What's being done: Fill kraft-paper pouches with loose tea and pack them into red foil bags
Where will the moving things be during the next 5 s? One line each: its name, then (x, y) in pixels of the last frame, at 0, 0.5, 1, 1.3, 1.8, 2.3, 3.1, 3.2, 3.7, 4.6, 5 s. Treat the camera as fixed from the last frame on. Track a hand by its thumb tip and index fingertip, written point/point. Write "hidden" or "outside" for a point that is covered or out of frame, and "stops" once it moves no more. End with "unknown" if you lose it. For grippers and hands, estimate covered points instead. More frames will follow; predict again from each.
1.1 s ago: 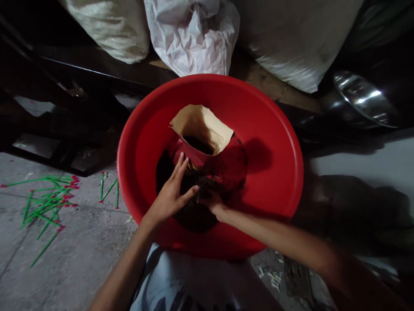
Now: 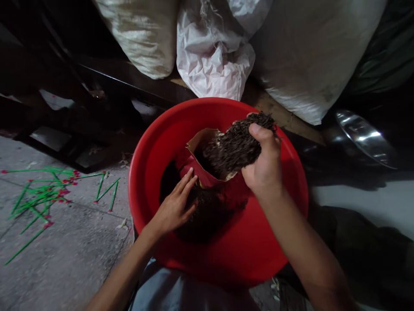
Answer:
red foil pouch with kraft lining: (204, 160) (209, 161) (209, 161) (210, 158) (209, 161) (203, 162) (211, 161) (210, 161) (213, 161) (217, 173) (234, 185)
loose dark tea leaves: (238, 145) (201, 213) (194, 214) (189, 210) (236, 211) (237, 148) (188, 219) (187, 222) (220, 211) (194, 219) (194, 219)
left hand: (195, 200)/(198, 175) (193, 197)/(196, 173) (189, 192)/(184, 167) (190, 191)/(187, 165) (194, 195)/(194, 173) (196, 198)/(197, 176) (192, 192)/(196, 175) (190, 192)/(196, 175) (189, 191)/(194, 175) (193, 166)/(192, 166) (200, 178)/(209, 177)
right hand: (253, 124)/(245, 124) (301, 139)/(271, 128) (190, 201)/(196, 194) (178, 216)/(182, 203) (232, 221)/(231, 202) (246, 133)/(251, 121) unknown

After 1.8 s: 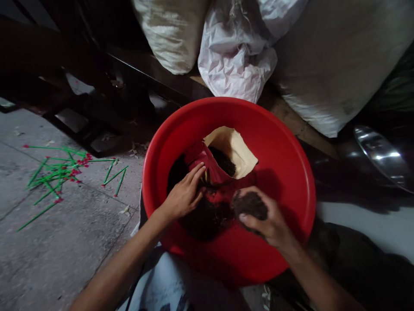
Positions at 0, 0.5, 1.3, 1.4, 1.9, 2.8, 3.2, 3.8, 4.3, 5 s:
red foil pouch with kraft lining: (223, 157) (216, 158) (224, 157) (223, 157) (226, 158) (231, 169) (247, 182) (251, 186) (228, 181) (229, 188)
loose dark tea leaves: (249, 206) (263, 143) (193, 212) (190, 215) (227, 206) (200, 211) stops
left hand: (204, 188)/(207, 166) (205, 191)/(209, 170) (202, 185)/(209, 169) (201, 184)/(208, 169) (200, 183)/(206, 169) (210, 158)/(207, 159) (216, 170)/(223, 171) (224, 174)/(228, 175) (213, 173)/(215, 174) (217, 179)/(215, 178)
right hand: (242, 216)/(242, 198) (271, 130)/(277, 120) unknown

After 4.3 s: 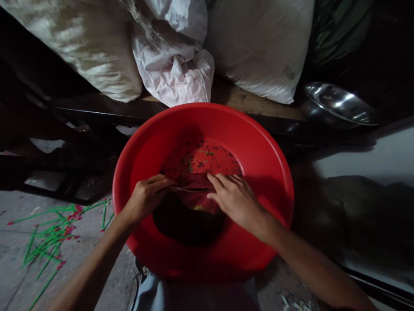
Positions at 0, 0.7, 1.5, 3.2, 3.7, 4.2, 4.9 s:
red foil pouch with kraft lining: hidden hidden hidden hidden hidden (229, 167) (182, 179)
right hand: (208, 194)/(207, 179) (217, 188)/(217, 198) (183, 188)/(186, 193) unknown

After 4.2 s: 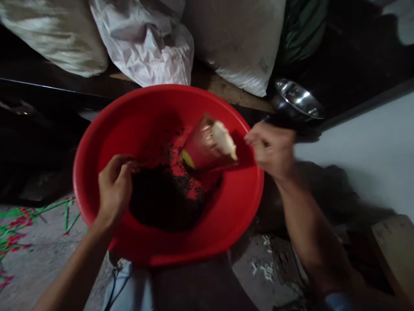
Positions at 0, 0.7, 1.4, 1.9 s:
red foil pouch with kraft lining: (208, 145) (161, 164) stops
left hand: (132, 163)/(137, 159) (145, 167)/(145, 160) (193, 183)/(189, 183) (191, 177)/(187, 179)
right hand: (258, 128)/(253, 141) (184, 168)/(184, 175) (192, 166)/(195, 170) (190, 168)/(192, 172)

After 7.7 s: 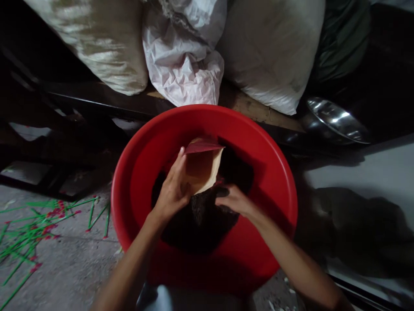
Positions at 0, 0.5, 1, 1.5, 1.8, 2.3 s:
red foil pouch with kraft lining: (202, 164) (208, 155) (206, 163) (211, 169) (213, 162) (217, 164)
loose dark tea leaves: (201, 218) (223, 182) (199, 223) stops
left hand: (188, 181)/(189, 154) (196, 186)/(204, 159) (185, 177)/(194, 143) (192, 173)/(199, 155) (199, 178)/(197, 152) (208, 184)/(206, 156)
right hand: (215, 200)/(212, 192) (220, 181)/(225, 163) (237, 160)/(238, 156) (195, 188)/(195, 182) (203, 197)/(200, 194) (260, 178)/(259, 169)

